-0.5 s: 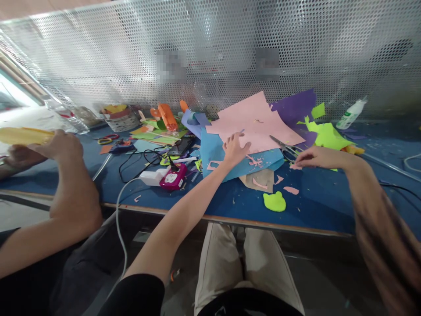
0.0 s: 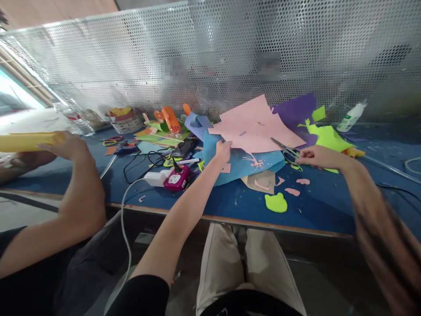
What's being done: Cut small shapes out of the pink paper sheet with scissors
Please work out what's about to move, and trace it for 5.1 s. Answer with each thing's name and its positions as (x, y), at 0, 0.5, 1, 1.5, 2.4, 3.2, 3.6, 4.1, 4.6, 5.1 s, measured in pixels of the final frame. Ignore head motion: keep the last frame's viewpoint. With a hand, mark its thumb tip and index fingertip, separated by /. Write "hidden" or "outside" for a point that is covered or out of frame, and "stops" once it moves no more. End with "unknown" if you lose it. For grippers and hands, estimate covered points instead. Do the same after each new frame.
large pink paper sheet: (253, 126) (252, 127) (252, 128) (249, 129) (254, 127) (256, 120) (257, 118) (257, 119) (260, 117) (261, 116)
metal scissors: (287, 150) (286, 149) (288, 148) (285, 133) (264, 156) (265, 154) stops
left hand: (235, 140)/(229, 138) (237, 143)/(233, 140) (213, 135)/(210, 132) (214, 126)/(213, 127) (230, 126)/(226, 129) (243, 131)/(240, 127) (247, 133)/(246, 130) (249, 129)/(248, 131) stops

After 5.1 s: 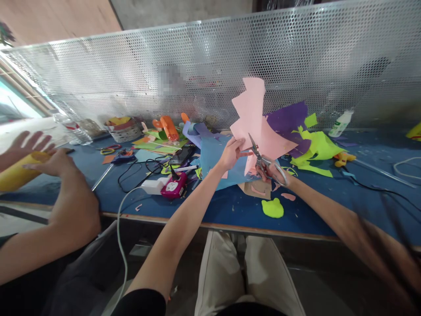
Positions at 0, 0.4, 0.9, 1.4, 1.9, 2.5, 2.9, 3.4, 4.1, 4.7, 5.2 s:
metal scissors: (260, 158) (259, 159) (260, 158) (260, 156) (261, 156) (262, 154) (263, 156) (266, 154) (268, 153) stops
left hand: (246, 139)/(245, 140) (246, 138)/(245, 140) (246, 138)/(241, 145) (247, 140)/(245, 144) (249, 141)/(247, 145) (252, 144)/(251, 150) (249, 140)/(249, 145) (252, 138)/(251, 146) (255, 143)/(254, 149) (258, 145)/(257, 153) (260, 147)/(258, 154)
right hand: (269, 166)/(263, 169) (265, 166)/(260, 170) (265, 165)/(261, 168) (266, 164)/(262, 165) (267, 162)/(266, 163) (266, 161)/(266, 165) (264, 160)/(266, 165) (270, 162)/(269, 164) (273, 161)/(270, 163) (275, 163)/(272, 162) (276, 159)/(269, 161)

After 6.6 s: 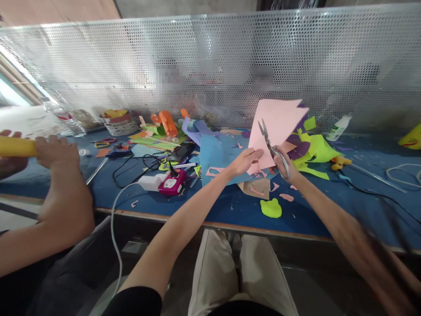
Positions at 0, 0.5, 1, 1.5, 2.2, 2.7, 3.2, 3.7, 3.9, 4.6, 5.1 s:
large pink paper sheet: (274, 126) (266, 129) (241, 139) stops
metal scissors: (271, 148) (280, 148) (272, 165) (273, 169) stops
small pink paper piece: hidden (254, 158) (253, 156) (256, 154) (257, 155) (254, 150) (258, 149) (263, 153) (263, 153) (262, 155) (256, 146)
left hand: (263, 150)/(265, 156) (260, 153)/(261, 151) (249, 155)/(246, 159) (252, 153)/(250, 154) (255, 153)/(253, 155) (253, 149)/(251, 153) (257, 150)/(256, 156) (258, 154)/(260, 159) (256, 154)/(261, 154) (262, 156)/(257, 159) (261, 150)/(257, 158)
right hand: (274, 155)/(270, 156) (272, 151)/(278, 151) (277, 159)/(284, 162) (301, 177)/(306, 177) (285, 200)/(291, 200) (288, 173)/(290, 175) (262, 148)/(265, 150) (264, 149)/(267, 151) (264, 150)/(271, 148) (265, 151)/(265, 151) (264, 148)/(266, 156)

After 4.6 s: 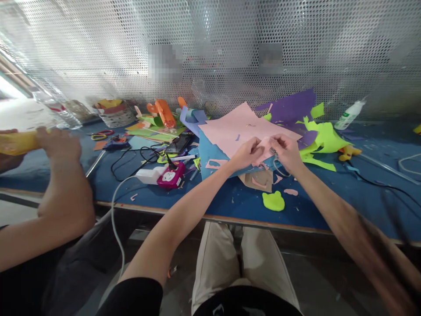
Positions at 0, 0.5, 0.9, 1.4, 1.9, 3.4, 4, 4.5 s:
metal scissors: (278, 165) (278, 165) (278, 165) (278, 157) (282, 143) (264, 150) stops
small pink paper piece: (264, 147) (258, 136) (253, 141) (243, 137) (242, 134) (246, 121) stops
left hand: (265, 147)/(259, 150) (263, 141)/(259, 149) (258, 138)/(257, 151) (251, 132)/(252, 145) (249, 129)/(253, 142) (251, 131)/(252, 141) stops
right hand: (268, 141)/(268, 141) (267, 139)/(269, 147) (268, 139)/(269, 151) (281, 165)/(286, 157) (277, 147)/(286, 149) (259, 158)/(259, 161) stops

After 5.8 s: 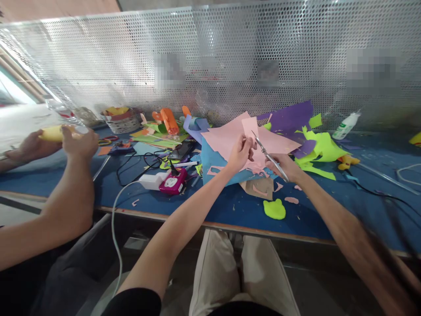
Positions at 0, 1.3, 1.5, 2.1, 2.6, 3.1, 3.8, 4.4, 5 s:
metal scissors: (267, 155) (265, 154) (265, 155) (290, 136) (283, 138) (283, 138) (268, 156) stops
small pink paper piece: (250, 128) (253, 143) (254, 144) (251, 149) (259, 154) (260, 147) (252, 140) (252, 140) (255, 144)
left hand: (252, 137)/(251, 144) (259, 144)/(254, 153) (260, 145)/(253, 154) (257, 147)/(251, 150) (263, 154)/(249, 160) (263, 148)/(257, 155) (257, 142)/(252, 150) (257, 142)/(252, 152) (261, 146)/(254, 156)
right hand: (263, 164)/(268, 167) (263, 162)/(269, 170) (263, 163)/(268, 170) (273, 145)/(277, 151) (263, 153)/(273, 152) (266, 151)/(273, 153) (269, 165)/(267, 168) (266, 166)/(270, 169) (269, 165)/(268, 168)

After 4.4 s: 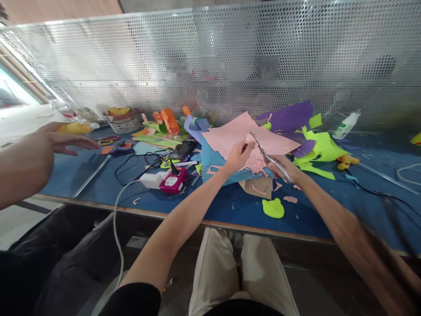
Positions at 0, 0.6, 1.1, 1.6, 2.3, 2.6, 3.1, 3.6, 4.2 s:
metal scissors: (266, 155) (266, 155) (266, 155) (266, 154) (265, 154) (266, 156) (263, 155) (284, 140) (275, 136)
small pink paper piece: (251, 140) (254, 144) (253, 142) (253, 142) (254, 146) (254, 146) (253, 146) (253, 145) (262, 152)
left hand: (256, 142)/(251, 152) (260, 146)/(253, 156) (256, 141)/(252, 153) (257, 141)/(251, 154) (258, 145)/(249, 156) (257, 146)/(249, 155) (257, 145)/(250, 155) (257, 143)/(250, 154) (263, 151)/(257, 159)
right hand: (265, 165)/(269, 169) (268, 164)/(267, 168) (268, 163)/(267, 168) (266, 164)/(268, 167) (267, 165)/(266, 167) (270, 165)/(267, 169) (268, 165)/(268, 169) (273, 149)/(281, 154) (264, 149)/(265, 142)

